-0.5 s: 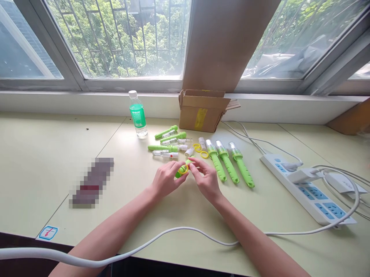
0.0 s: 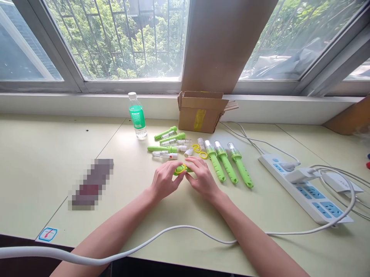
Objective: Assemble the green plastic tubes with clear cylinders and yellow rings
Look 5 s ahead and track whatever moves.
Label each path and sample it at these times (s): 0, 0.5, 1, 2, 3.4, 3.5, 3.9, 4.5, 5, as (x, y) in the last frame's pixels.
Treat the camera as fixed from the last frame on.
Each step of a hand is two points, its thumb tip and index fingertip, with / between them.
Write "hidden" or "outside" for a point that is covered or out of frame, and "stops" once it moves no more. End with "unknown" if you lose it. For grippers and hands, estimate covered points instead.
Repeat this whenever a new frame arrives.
yellow ring: (181, 169) (177, 162) (174, 162) (176, 161) (177, 163) stops
left hand: (183, 173)/(183, 166) (176, 165)/(177, 164) (179, 166)/(177, 158) (181, 168)/(179, 156) (182, 167)/(175, 166) (182, 167)/(175, 167) stops

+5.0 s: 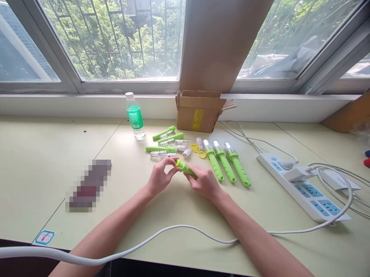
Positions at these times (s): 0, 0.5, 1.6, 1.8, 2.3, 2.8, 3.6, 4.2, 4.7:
right hand: (187, 174)/(183, 166) (186, 174)/(187, 171) (185, 174)/(185, 171) (185, 174)/(184, 171) (185, 173)/(183, 173) (184, 171)/(182, 173) (187, 169)/(185, 178) (183, 178)/(183, 172) (185, 172)/(183, 179)

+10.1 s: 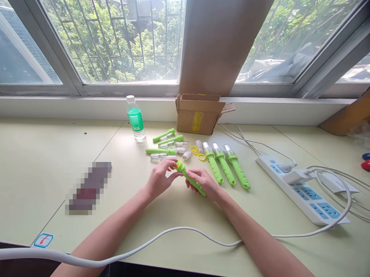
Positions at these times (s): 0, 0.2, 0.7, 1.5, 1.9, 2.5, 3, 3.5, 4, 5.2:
right hand: (187, 172)/(185, 182) (184, 177)/(184, 175) (185, 174)/(183, 179) (185, 176)/(183, 175) (186, 173)/(182, 178) (183, 178)/(185, 176) (185, 172)/(183, 181) (183, 178)/(184, 178) (184, 175)/(185, 183) (186, 173)/(184, 181)

